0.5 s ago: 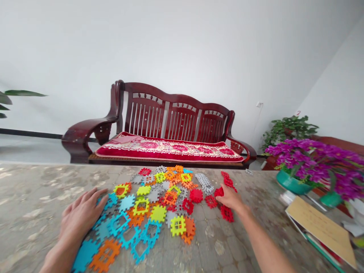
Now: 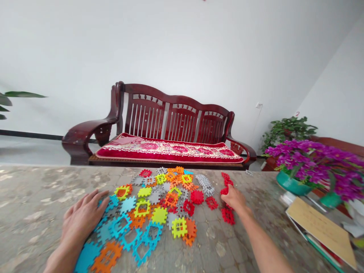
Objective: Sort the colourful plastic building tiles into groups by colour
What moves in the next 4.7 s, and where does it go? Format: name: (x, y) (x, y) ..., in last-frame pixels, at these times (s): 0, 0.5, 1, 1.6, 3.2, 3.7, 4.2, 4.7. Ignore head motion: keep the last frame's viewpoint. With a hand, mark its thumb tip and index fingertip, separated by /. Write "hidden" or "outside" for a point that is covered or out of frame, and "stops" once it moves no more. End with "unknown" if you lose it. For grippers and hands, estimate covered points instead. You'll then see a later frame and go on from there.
grey window tile: (201, 180) (201, 180) (199, 179) (210, 173) hidden (207, 172) (208, 175) (212, 178)

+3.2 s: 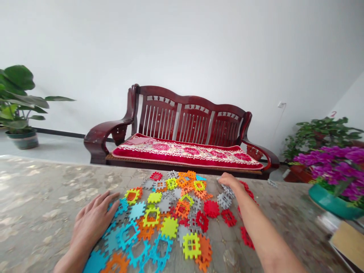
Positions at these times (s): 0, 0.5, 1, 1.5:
grey window tile: hidden (222, 179) (223, 183) (228, 186)

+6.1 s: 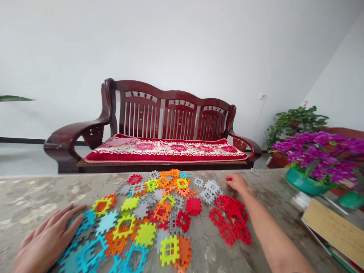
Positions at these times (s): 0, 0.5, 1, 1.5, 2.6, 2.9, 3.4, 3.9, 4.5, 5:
solid red tile: (194, 206) (194, 206) (194, 206) (194, 206) (192, 209) (192, 210) (223, 206) hidden hidden hidden
red lattice tile: (230, 180) (234, 202) hidden hidden hidden hidden hidden hidden hidden hidden
right hand: (230, 182)/(229, 179) (228, 200)/(229, 191) (232, 205)/(230, 207) (219, 226)/(217, 213) (197, 219)/(190, 209) (198, 221)/(191, 210) (224, 214)/(219, 199) (240, 208)/(239, 194) (240, 214)/(239, 204) (217, 232)/(215, 218)

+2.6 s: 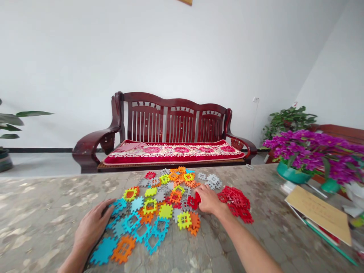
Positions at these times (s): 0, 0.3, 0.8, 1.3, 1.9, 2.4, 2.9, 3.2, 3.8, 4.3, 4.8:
solid red tile: (198, 196) (198, 197) (222, 192) hidden hidden hidden hidden hidden hidden hidden hidden
red window tile: (192, 202) (192, 202) (192, 202) (192, 202) (192, 202) (192, 202) (192, 202) (198, 208) (208, 206) (234, 194) hidden
left hand: (113, 205)/(115, 201) (113, 205)/(115, 201) (112, 205)/(115, 201) (112, 205)/(115, 201) (112, 205)/(114, 201) (114, 205)/(117, 200) (120, 208)/(122, 202) (122, 206)/(123, 201) (124, 204)/(124, 199) stops
right hand: (202, 202)/(196, 195) (203, 204)/(197, 197) (223, 197)/(219, 187) (235, 193)/(235, 183) (236, 198)/(235, 191) (218, 210)/(216, 201) (202, 215)/(195, 204) (200, 217)/(197, 207) (210, 208)/(210, 199) (238, 197)/(238, 191) (239, 200)/(238, 192)

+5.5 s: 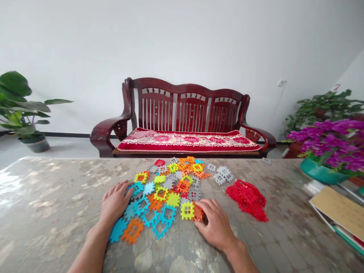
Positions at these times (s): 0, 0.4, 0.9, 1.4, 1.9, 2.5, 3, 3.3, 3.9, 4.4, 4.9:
lime green window tile: (188, 211) (184, 212) (188, 213) (206, 206) (187, 225) stops
solid orange tile: (198, 211) (194, 215) (199, 216) (213, 211) (198, 212) stops
right hand: (199, 220)/(194, 205) (195, 222)/(189, 205) (202, 222)/(198, 202) (215, 218)/(213, 205) (213, 192)/(209, 185) (211, 169)/(210, 165) (223, 168)/(224, 161) (224, 171)/(224, 164) (230, 179)/(224, 170) (216, 179)/(216, 165) (220, 176)/(219, 170)

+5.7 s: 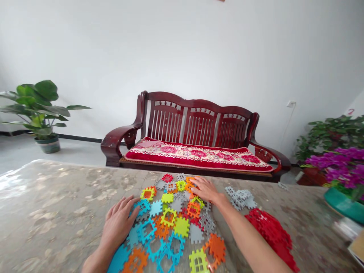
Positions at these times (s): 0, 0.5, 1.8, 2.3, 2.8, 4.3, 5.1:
grey lattice tile: (185, 196) hidden (184, 201) (230, 195) (231, 192) (237, 196) (237, 196)
right hand: (191, 190)/(190, 181) (181, 178)/(181, 172) (188, 208)/(184, 197) (235, 199)/(232, 190) (238, 196)/(236, 188) (213, 214)/(208, 212) (222, 222)/(215, 207)

